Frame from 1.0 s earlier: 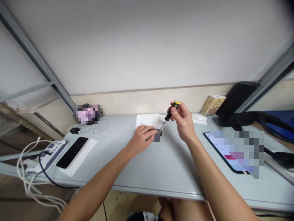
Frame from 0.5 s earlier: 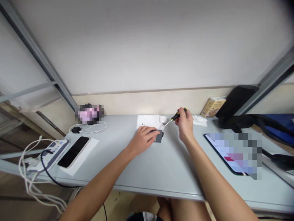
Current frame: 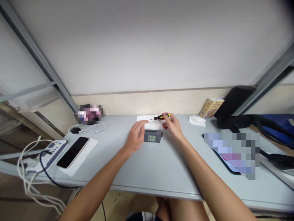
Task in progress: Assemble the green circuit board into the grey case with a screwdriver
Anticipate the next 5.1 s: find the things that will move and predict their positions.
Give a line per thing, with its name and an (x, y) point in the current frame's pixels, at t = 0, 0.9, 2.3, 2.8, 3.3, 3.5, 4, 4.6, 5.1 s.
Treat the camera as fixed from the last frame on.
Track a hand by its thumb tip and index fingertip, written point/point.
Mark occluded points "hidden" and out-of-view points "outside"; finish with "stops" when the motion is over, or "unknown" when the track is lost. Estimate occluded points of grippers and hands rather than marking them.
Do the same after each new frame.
left hand: (143, 126)/(149, 124) (140, 127)/(141, 124) (142, 126)/(142, 128) (141, 126)/(142, 128) (142, 127)/(142, 128) (142, 127)/(144, 129) (138, 123)/(142, 125) (141, 129)/(144, 128) (143, 133)/(146, 129)
right hand: (163, 113)/(163, 115) (162, 114)/(162, 116) (163, 113)/(163, 115) (163, 114)/(163, 116) (163, 114)/(162, 116) (164, 113)/(163, 116) (169, 110)/(166, 114) (166, 112)/(163, 115) (166, 112)/(163, 114)

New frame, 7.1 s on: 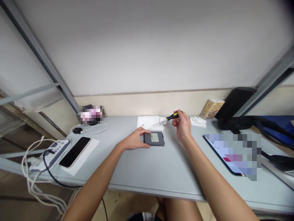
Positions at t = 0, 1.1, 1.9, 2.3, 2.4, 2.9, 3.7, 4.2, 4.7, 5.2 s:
black and yellow screwdriver: (170, 117) (158, 121) (156, 122) (156, 122) (156, 122) (156, 122) (156, 121) (156, 121) (156, 121) (162, 121)
left hand: (150, 148)/(152, 135) (136, 122)/(139, 127) (141, 128)/(141, 128) (141, 128)/(142, 128) (141, 128)/(141, 129) (140, 128)/(141, 129) (139, 126)/(141, 127) (139, 126)/(141, 127) (140, 126)/(142, 125) (142, 126)/(144, 128)
right hand: (178, 109)/(175, 114) (162, 116)/(161, 118) (162, 116)/(160, 118) (162, 116)/(159, 118) (162, 116)/(159, 118) (162, 116)/(159, 118) (164, 116)/(161, 117) (164, 115)/(162, 117) (165, 115)/(162, 117) (170, 113)/(167, 116)

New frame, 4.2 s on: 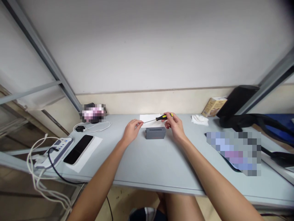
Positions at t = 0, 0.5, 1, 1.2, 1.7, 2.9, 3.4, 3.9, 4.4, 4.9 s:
left hand: (142, 124)/(144, 125) (143, 124)/(145, 123) (144, 124)/(147, 126) (145, 125)/(147, 127) (147, 128)/(150, 129) (135, 122)/(138, 124) (134, 121)/(137, 122) (143, 127)/(144, 122) (143, 126)/(145, 128) (143, 125)/(144, 128)
right hand: (167, 113)/(164, 115) (168, 113)/(165, 115) (173, 111)/(170, 114) (173, 110)/(170, 114) (173, 111)/(170, 114) (161, 119)/(158, 119) (163, 118)/(161, 118) (167, 115)/(163, 118) stops

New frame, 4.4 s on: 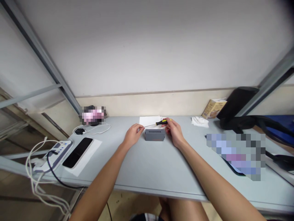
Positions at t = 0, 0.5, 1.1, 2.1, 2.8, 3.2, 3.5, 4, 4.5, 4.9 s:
black and yellow screwdriver: (159, 123) (159, 123) (159, 122) (182, 117) (181, 118) (180, 118) (180, 119) (177, 119) (173, 117) (171, 117)
left hand: (143, 128)/(144, 130) (143, 128)/(144, 130) (143, 127)/(144, 129) (155, 133)/(158, 126) (150, 133)/(158, 131) (153, 134)/(159, 130) stops
right hand: (167, 117)/(163, 120) (167, 117)/(163, 120) (168, 116)/(163, 119) (199, 106)/(190, 113) (195, 107)/(187, 114) (195, 108)/(187, 114) (194, 108)/(186, 114) (188, 108)/(182, 114) (182, 109)/(177, 104) (178, 111)/(172, 106)

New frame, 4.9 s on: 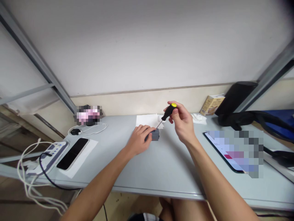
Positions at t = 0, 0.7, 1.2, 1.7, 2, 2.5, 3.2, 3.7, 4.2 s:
black and yellow screwdriver: (166, 115) (165, 116) (174, 117) (177, 118) (175, 117) (174, 118) stops
left hand: (150, 134)/(156, 130) (150, 133)/(156, 130) (152, 134)/(159, 130) (149, 134)/(155, 127) (145, 136)/(147, 131) (144, 135)/(145, 129) (142, 130)/(143, 129) stops
right hand: (173, 108)/(167, 104) (169, 109)/(167, 106) (180, 105)/(177, 112) (184, 107)/(178, 115) (181, 107)/(175, 115) (177, 109)/(174, 115) stops

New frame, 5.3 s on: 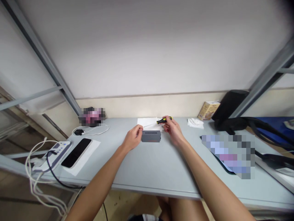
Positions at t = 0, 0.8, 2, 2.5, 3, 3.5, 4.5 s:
black and yellow screwdriver: (160, 122) (160, 122) (159, 123) (159, 122) (159, 122) (161, 121) (169, 119)
right hand: (166, 116)/(163, 118) (167, 115)/(164, 118) (165, 116)/(162, 119) (165, 116)/(162, 119) (165, 116)/(162, 119) (168, 115)/(165, 118) (178, 112)/(172, 117)

